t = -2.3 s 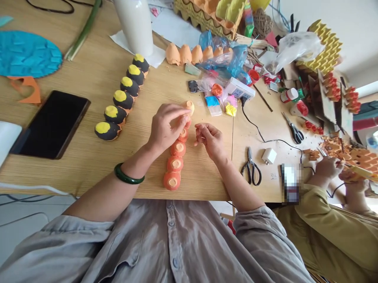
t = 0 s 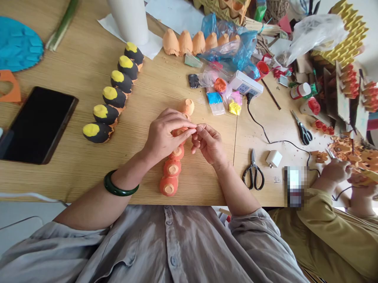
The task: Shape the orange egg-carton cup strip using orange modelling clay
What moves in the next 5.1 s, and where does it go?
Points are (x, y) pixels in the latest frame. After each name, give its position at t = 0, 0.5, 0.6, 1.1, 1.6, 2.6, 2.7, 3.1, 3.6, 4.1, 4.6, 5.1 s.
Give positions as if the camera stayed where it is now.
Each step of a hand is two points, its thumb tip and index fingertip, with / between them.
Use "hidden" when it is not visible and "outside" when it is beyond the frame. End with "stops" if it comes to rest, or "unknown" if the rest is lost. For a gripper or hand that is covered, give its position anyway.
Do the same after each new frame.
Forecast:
small piece of orange modelling clay: (196, 128) (195, 128) (196, 128) (195, 129) (195, 129) (195, 125) (194, 125) (192, 120) (192, 116) (194, 121) (196, 120) (199, 119)
left hand: (193, 127)/(196, 127) (193, 126)/(196, 128) (193, 127)/(197, 128) (193, 127)/(195, 130) (193, 127)/(197, 128) (182, 113)/(180, 108) (173, 106)/(173, 105) (146, 89)/(159, 97) (142, 97)/(154, 101) (155, 100)/(166, 102) (155, 89)/(166, 95) (166, 60)/(173, 69)
right hand: (197, 124)/(195, 132) (195, 125)/(194, 131) (194, 125)/(193, 131) (196, 126)/(194, 132) (196, 124)/(194, 131) (190, 120)/(196, 125) (187, 121)/(196, 124) (190, 114)/(192, 119) (191, 111)/(190, 118) (190, 110)/(194, 120) (193, 110)/(195, 121) (195, 110)/(198, 120)

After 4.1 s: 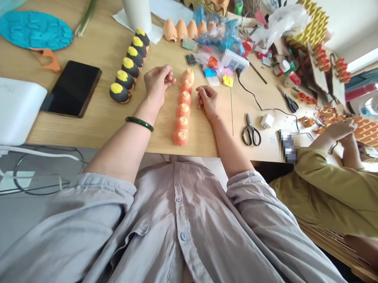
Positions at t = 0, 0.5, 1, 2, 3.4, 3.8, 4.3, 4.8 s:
left hand: (167, 62)/(171, 76) (166, 55)/(171, 71) (168, 46)/(175, 51) (186, 27)/(185, 49) (184, 73)/(181, 82) (185, 76)/(183, 83) (184, 79)/(184, 86) (188, 82)/(186, 90)
right hand: (193, 78)/(196, 89) (195, 79)/(198, 90) (197, 78)/(200, 90) (200, 80)/(201, 87) (199, 74)/(198, 89) (201, 75)/(199, 87) (193, 80)/(192, 90) (198, 79)/(192, 88)

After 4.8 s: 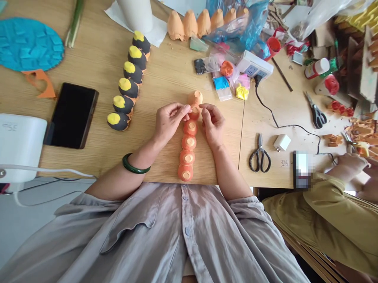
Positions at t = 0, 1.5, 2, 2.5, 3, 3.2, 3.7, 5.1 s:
orange egg-carton cup strip: (190, 135) (181, 134) (178, 135) stops
small piece of orange modelling clay: (200, 107) (201, 110) (196, 114) (194, 116) (195, 116) (194, 116) (193, 117) (197, 114)
left hand: (191, 104)/(188, 114) (193, 101)/(193, 109) (191, 99)/(183, 113) (190, 96)/(188, 110) (186, 99)/(186, 106) (184, 101)/(186, 105) (184, 101)/(184, 108) (181, 102)/(182, 110)
right hand: (202, 106)/(196, 107) (203, 109)/(198, 111) (195, 114)/(192, 115) (194, 117)/(189, 118) (193, 118)/(189, 115) (193, 118)/(188, 117) (193, 118)/(186, 118) (196, 114)/(193, 115)

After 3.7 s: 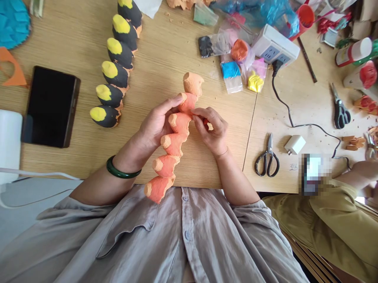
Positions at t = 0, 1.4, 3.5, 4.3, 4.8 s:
left hand: (184, 93)/(183, 103) (180, 95)/(180, 106) (185, 93)/(178, 108) (178, 91)/(176, 103) (190, 100)/(196, 92)
right hand: (193, 116)/(186, 115) (197, 112)/(195, 111) (202, 106)/(198, 111) (201, 102)/(198, 112) (186, 117)/(196, 118)

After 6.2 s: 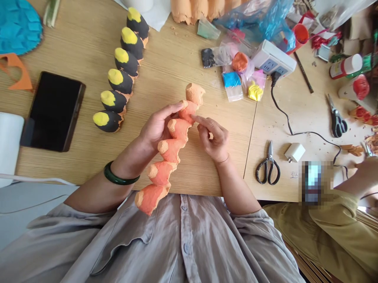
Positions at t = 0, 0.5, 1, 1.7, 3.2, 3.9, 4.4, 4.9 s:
orange egg-carton cup strip: (174, 141) (173, 138) (169, 135) hidden (186, 140) (185, 147) stops
small piece of orange modelling clay: hidden hidden (207, 120) (211, 112) (206, 113) (210, 112) (203, 113) (201, 119)
left hand: (184, 101)/(184, 108) (183, 95)/(180, 106) (172, 85)/(171, 101) unknown
right hand: (199, 125)/(186, 120) (210, 113)/(201, 107) (204, 115)/(200, 105) (213, 107)/(204, 112) (204, 111)/(204, 116) (205, 106)/(207, 115) (211, 106)/(201, 112) (205, 114)/(200, 126)

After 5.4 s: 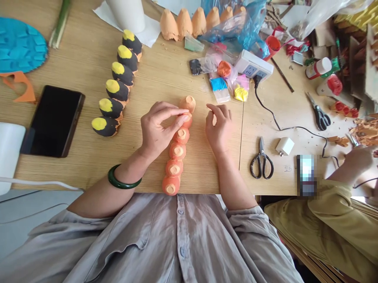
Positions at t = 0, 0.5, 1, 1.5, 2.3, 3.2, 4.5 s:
right hand: (209, 111)/(202, 108) (213, 118)/(205, 106) (212, 119)/(203, 109) (215, 113)/(208, 106) (211, 106)/(210, 111) (215, 98)/(210, 108) (216, 120)/(209, 113)

